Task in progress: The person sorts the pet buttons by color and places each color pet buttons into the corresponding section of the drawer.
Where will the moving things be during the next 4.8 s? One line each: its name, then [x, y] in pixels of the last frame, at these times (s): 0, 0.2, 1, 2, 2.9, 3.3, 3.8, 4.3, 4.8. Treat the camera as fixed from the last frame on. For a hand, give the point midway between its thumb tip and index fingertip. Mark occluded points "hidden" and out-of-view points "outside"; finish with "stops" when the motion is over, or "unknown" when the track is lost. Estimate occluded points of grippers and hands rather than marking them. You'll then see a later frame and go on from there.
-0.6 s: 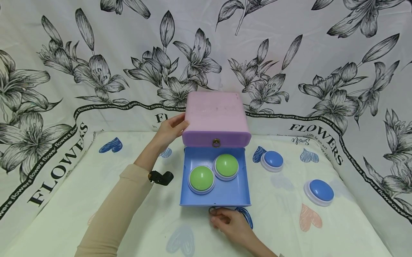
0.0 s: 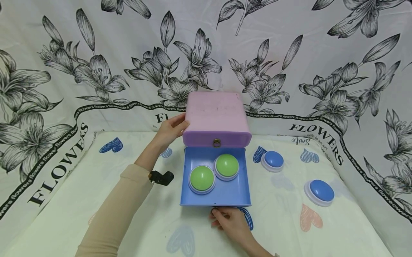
light blue plastic drawer: [216, 180] [216, 180] [215, 172] [215, 166] [215, 158] [215, 156] stops
right hand: [207, 215] [207, 214] [207, 198] [205, 181] [205, 168] [206, 163] [205, 160] stops

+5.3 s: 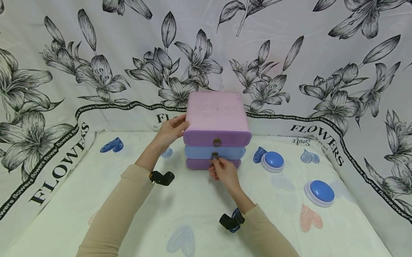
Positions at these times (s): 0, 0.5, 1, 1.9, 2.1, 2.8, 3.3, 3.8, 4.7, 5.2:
purple plastic drawer: [213, 164] [213, 164] [213, 165] [213, 164] [213, 164] [214, 165] [213, 166] [214, 170] [214, 176] [214, 179]
right hand: [208, 162] [212, 167] [210, 169] [206, 169] [206, 170] [206, 171] [207, 174] [208, 181] [208, 195] [209, 204]

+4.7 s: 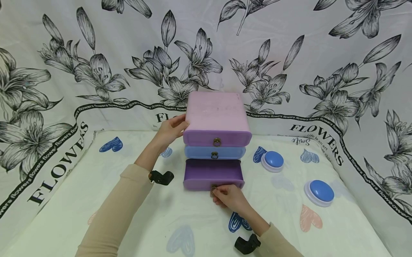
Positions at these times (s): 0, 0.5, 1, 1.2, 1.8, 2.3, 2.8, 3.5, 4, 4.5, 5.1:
purple plastic drawer: [214, 176] [214, 179] [215, 182] [214, 184] stops
right hand: [208, 195] [209, 203] [210, 211] [209, 213] [209, 218] [209, 220] [212, 223] [222, 216] [240, 188] [254, 166] [272, 153]

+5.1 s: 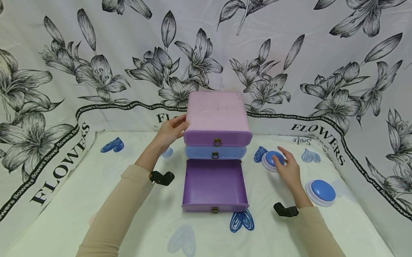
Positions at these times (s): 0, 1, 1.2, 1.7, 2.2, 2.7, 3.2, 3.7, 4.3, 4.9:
blue pet button: [274, 161] [273, 161] [273, 161] [273, 161] [269, 162] [261, 165] [245, 172] [226, 177] [207, 182] [201, 184]
right hand: [273, 152] [275, 158] [274, 159] [273, 160] [269, 161] [261, 164] [243, 171] [223, 177] [204, 182] [197, 183]

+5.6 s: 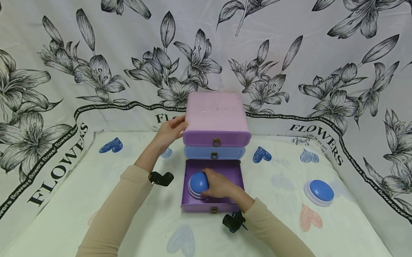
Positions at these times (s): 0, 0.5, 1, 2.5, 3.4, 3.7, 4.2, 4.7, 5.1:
right hand: [196, 184] [196, 183] [200, 176] [275, 163] [318, 175] [321, 182] [319, 187] [318, 187] [314, 182]

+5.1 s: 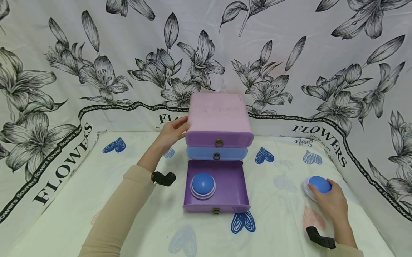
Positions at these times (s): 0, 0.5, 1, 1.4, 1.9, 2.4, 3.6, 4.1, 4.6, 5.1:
blue pet button: [318, 187] [303, 178] [285, 172] [270, 169] [249, 171] [234, 174] [225, 178] stops
right hand: [318, 184] [301, 174] [282, 168] [266, 167] [244, 167] [228, 172] [218, 178] [218, 176] [216, 177] [218, 188]

